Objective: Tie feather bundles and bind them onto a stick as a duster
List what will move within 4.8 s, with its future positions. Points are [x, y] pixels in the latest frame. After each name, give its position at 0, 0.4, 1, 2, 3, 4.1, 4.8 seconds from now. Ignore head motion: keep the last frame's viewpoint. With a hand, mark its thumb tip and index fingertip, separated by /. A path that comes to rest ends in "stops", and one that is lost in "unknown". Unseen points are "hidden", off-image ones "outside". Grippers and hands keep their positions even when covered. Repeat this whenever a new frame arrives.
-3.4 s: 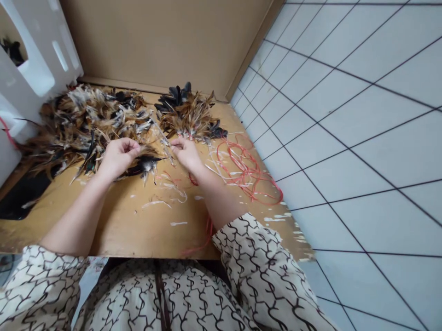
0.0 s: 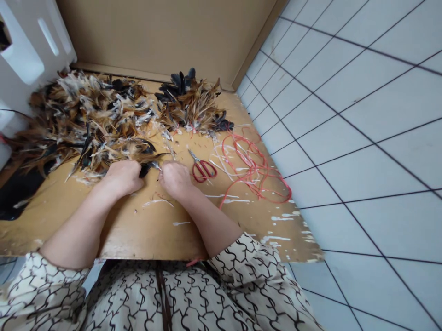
black feather bundle: [151, 165] [148, 160] [154, 136] [153, 136] [160, 153] [179, 141] [201, 132]
left hand: [137, 180]/[135, 183] [136, 172]/[136, 175] [130, 145]/[124, 139] [163, 164]/[157, 166] [152, 158]/[148, 157] [166, 169]/[159, 172] [146, 155]/[151, 155]
right hand: [163, 172]/[162, 172] [163, 167]/[161, 168] [157, 165]/[159, 166] [152, 167]/[155, 172] [153, 169]/[156, 170] [159, 160]/[163, 162] [178, 150]/[182, 158]

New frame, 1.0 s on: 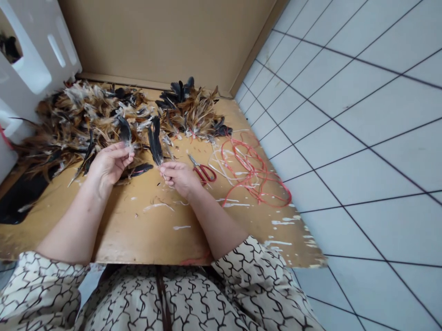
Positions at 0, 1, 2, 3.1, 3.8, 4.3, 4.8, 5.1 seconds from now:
black feather bundle: [155, 143] [154, 142] [161, 158] [178, 146] [198, 138] [191, 137] [183, 139] [183, 139]
left hand: [132, 150]/[126, 145] [164, 168]/[158, 171] [153, 162]/[149, 162] [166, 173]/[160, 176] [147, 160]/[152, 160] [136, 149]/[135, 145] [133, 148]/[131, 142] [136, 149]/[133, 143]
right hand: [157, 170]/[160, 170] [153, 171]/[155, 177] [154, 173]/[157, 175] [159, 164]/[163, 167] [178, 155]/[182, 162] [176, 157]/[179, 164] [167, 159]/[172, 167] [168, 160]/[170, 165]

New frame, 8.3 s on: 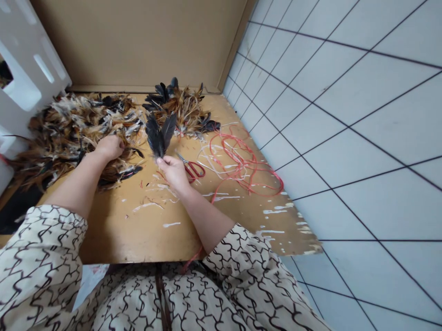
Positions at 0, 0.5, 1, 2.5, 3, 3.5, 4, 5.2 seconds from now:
black feather bundle: [160, 137] [161, 138] [158, 139] [158, 142] [165, 138] [164, 135] [147, 154] [172, 136]
slender dark feather: hidden [107, 107] [109, 122] [144, 134] hidden hidden hidden hidden
left hand: [120, 152]/[123, 152] [110, 127]/[106, 125] [112, 134]/[106, 138] [149, 157]/[144, 157] [159, 164]/[154, 166] [154, 169]/[153, 168] [87, 185]/[91, 184] [161, 161]/[153, 161]
right hand: [157, 158]/[161, 167] [154, 158]/[159, 168] [152, 160]/[157, 169] [147, 162]/[151, 169] [151, 158]/[156, 167] [147, 161]/[152, 166] [148, 175]/[148, 177] [151, 161]/[156, 165]

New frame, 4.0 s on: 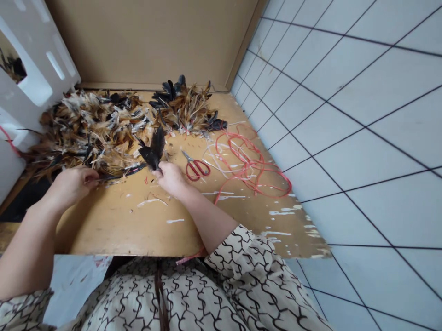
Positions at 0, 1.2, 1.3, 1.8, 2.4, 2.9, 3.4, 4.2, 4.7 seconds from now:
black feather bundle: [153, 151] [179, 133] [179, 134] [176, 137] [176, 134] [178, 135] [172, 131] stops
left hand: [95, 179]/[98, 178] [167, 157]/[160, 157] [166, 159]/[159, 158] [161, 163]/[156, 161] [162, 165]/[160, 164] [167, 165]/[163, 165] [165, 166]/[163, 166] [164, 166]/[164, 167] [163, 165]/[160, 166]
right hand: [154, 171]/[154, 173] [157, 157]/[161, 162] [156, 157]/[162, 162] [153, 160]/[157, 160] [156, 155]/[162, 162] [155, 157]/[163, 165] [156, 156]/[164, 162] stops

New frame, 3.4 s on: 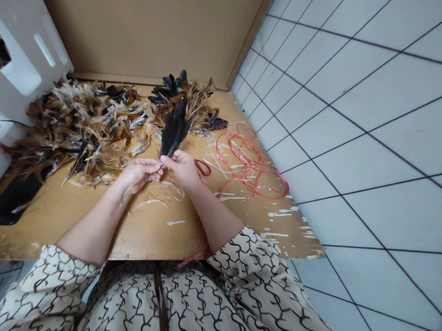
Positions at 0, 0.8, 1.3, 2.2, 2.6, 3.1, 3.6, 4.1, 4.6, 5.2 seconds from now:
black feather bundle: [175, 130] [173, 129] [172, 129] [181, 133] [181, 134] [179, 137] [176, 138] [176, 139] [176, 140] [180, 139]
left hand: [165, 166]/[163, 166] [165, 166]/[165, 167] [163, 165]/[161, 166] [165, 160]/[162, 162] [166, 163]/[159, 163] [158, 167]/[159, 167] [155, 166]/[155, 167] [160, 166]/[155, 166] [160, 167]/[158, 165] [115, 137]/[113, 137]

